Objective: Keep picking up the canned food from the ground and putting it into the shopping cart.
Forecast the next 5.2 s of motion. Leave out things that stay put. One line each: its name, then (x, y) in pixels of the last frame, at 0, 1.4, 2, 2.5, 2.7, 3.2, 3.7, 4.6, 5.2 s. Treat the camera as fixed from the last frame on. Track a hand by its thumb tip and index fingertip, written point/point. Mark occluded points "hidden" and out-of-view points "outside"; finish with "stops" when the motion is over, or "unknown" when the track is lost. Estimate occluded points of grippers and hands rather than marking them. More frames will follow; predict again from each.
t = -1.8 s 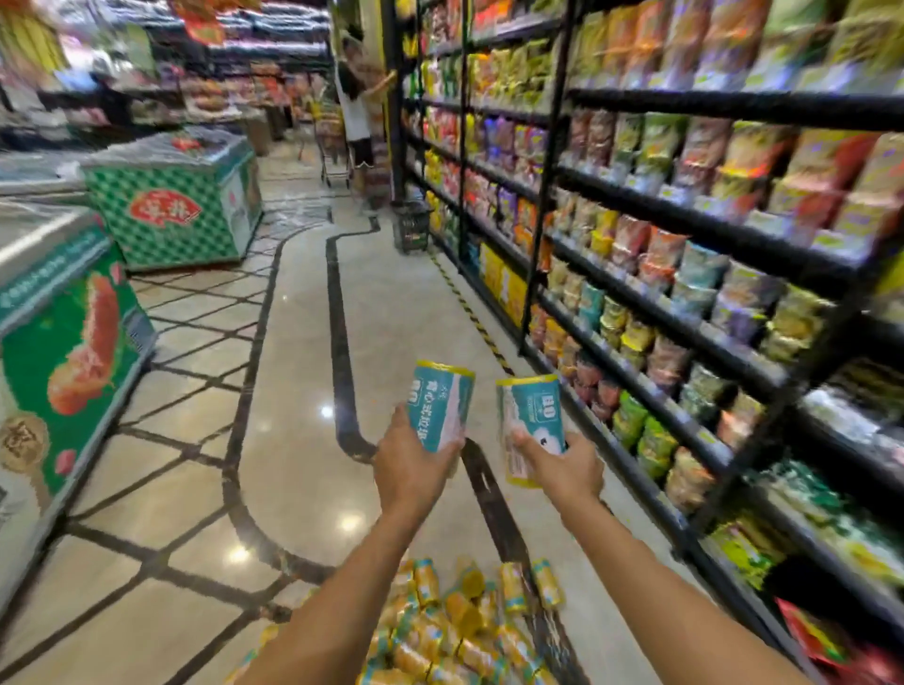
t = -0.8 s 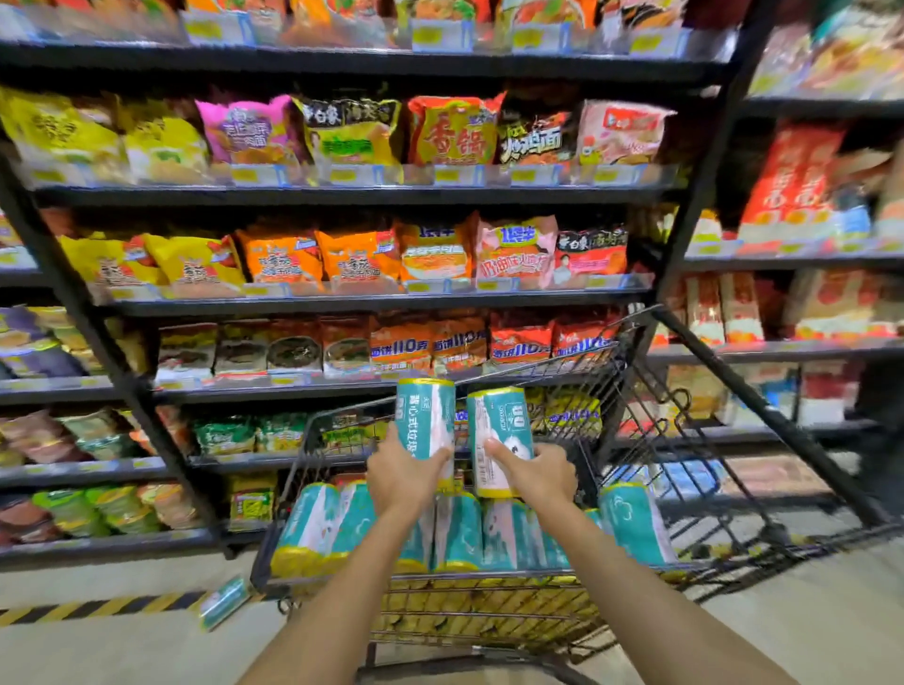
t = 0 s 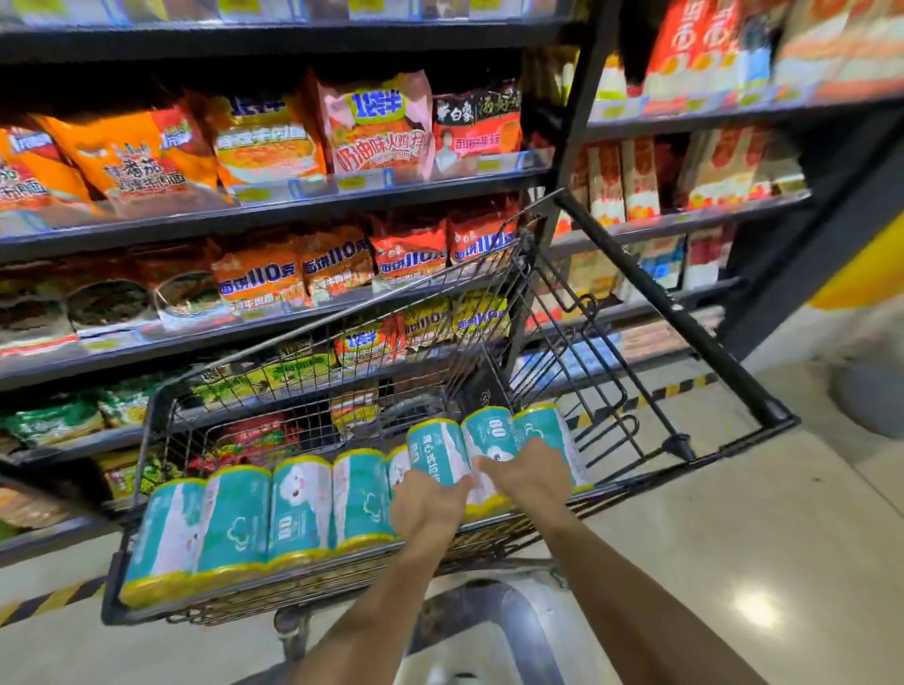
teal can with yellow lid: outside outside outside outside outside outside outside hidden (200, 504)
orange can with teal band: outside outside outside outside outside outside outside outside (435, 400)
left hand: (471, 469)/(429, 482) outside unknown
right hand: (479, 452)/(523, 455) outside/(96, 679) outside outside outside outside outside outside (397, 414)/(477, 350)

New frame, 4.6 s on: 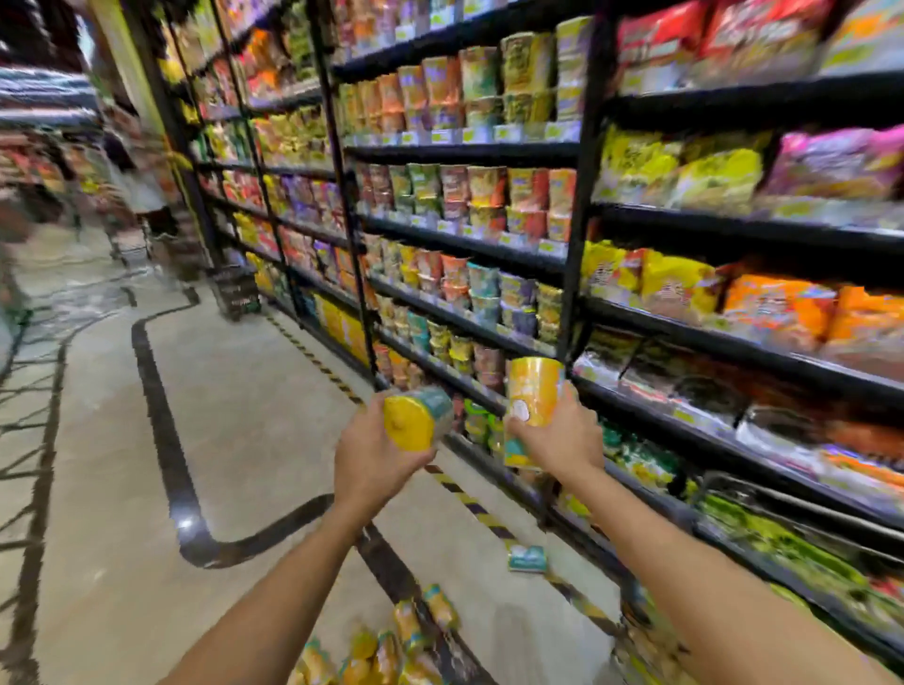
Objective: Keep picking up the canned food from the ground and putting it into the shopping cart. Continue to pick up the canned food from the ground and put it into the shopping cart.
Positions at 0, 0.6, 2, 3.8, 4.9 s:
teal can with yellow lid: (417, 418) outside outside hidden outside
orange can with teal band: (531, 408) outside outside outside hidden
left hand: (442, 447)/(401, 397) outside outside outside outside
right hand: (505, 410)/(558, 385) outside outside outside outside

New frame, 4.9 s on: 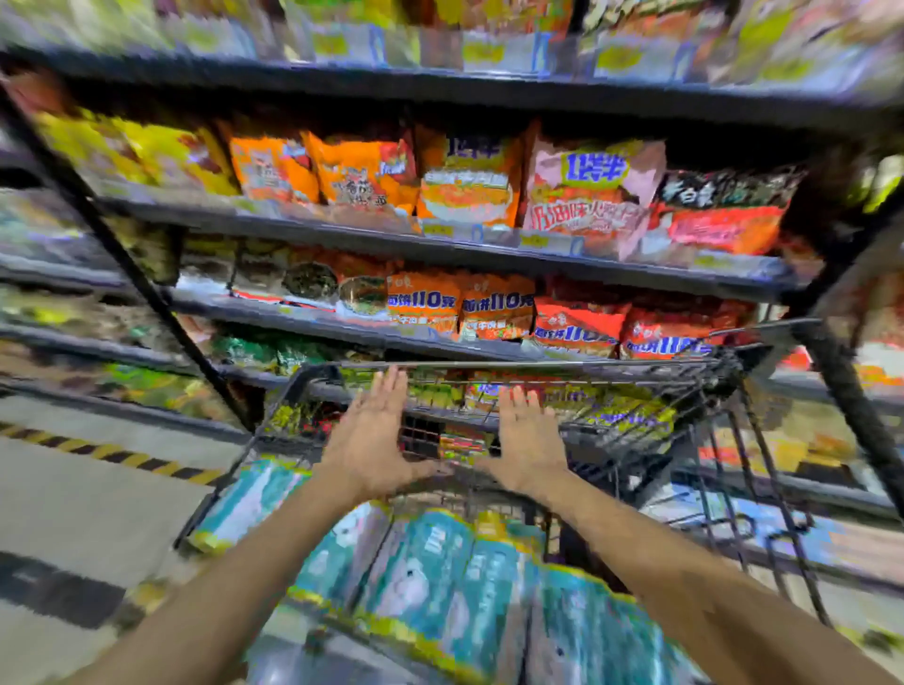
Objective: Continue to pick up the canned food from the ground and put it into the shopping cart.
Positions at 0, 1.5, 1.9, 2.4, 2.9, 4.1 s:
teal can with yellow lid: hidden outside outside outside outside (369, 472)
orange can with teal band: hidden outside outside outside outside (489, 451)
left hand: (439, 456)/(393, 361) outside outside outside outside (386, 501)/(329, 384)
right hand: (465, 445)/(503, 380) outside outside outside outside (449, 428)/(497, 423)

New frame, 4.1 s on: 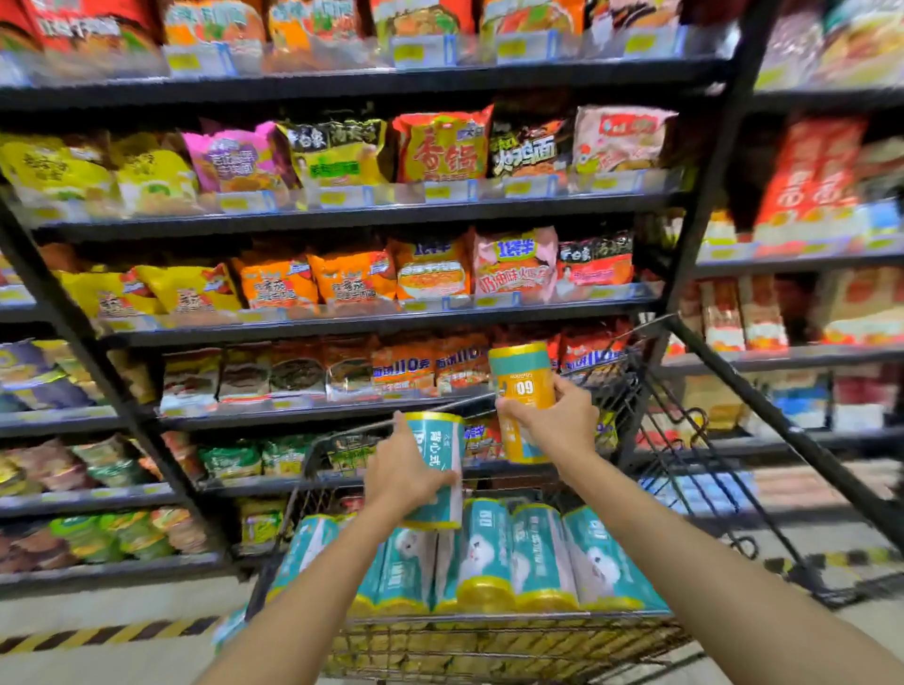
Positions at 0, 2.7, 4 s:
orange can with teal band: (524, 401) (475, 543) hidden
left hand: (459, 470)/(394, 406) (468, 487)/(428, 440) (341, 678)/(161, 665)
right hand: (497, 395)/(521, 388) (456, 530)/(479, 519) (339, 582)/(323, 472)

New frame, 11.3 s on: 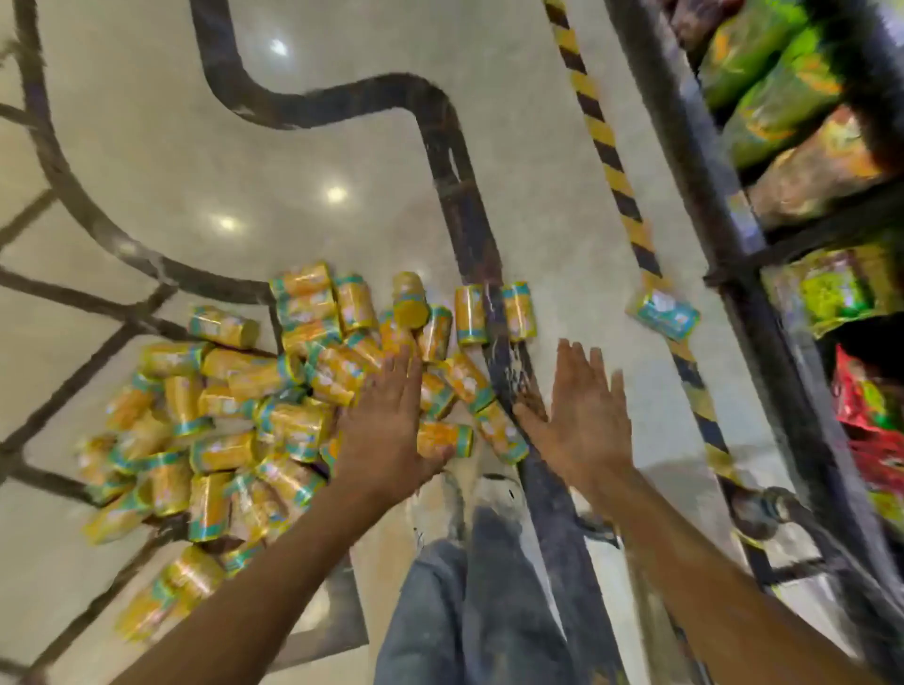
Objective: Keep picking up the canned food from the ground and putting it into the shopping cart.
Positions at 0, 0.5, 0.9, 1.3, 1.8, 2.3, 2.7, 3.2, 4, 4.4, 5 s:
orange can with teal band: (444, 439) (440, 437) (445, 427) (462, 335) hidden hidden hidden outside outside outside hidden
orange can with teal band: (501, 432) (494, 425) (498, 422) (546, 348) hidden hidden hidden outside outside outside hidden
left hand: (457, 442)/(415, 362) (440, 471)/(451, 424) (454, 439)/(456, 400) (502, 325)/(457, 309) unknown
right hand: (514, 393)/(562, 335) (479, 436)/(504, 403) (486, 427)/(506, 404) (520, 341)/(581, 301) unknown

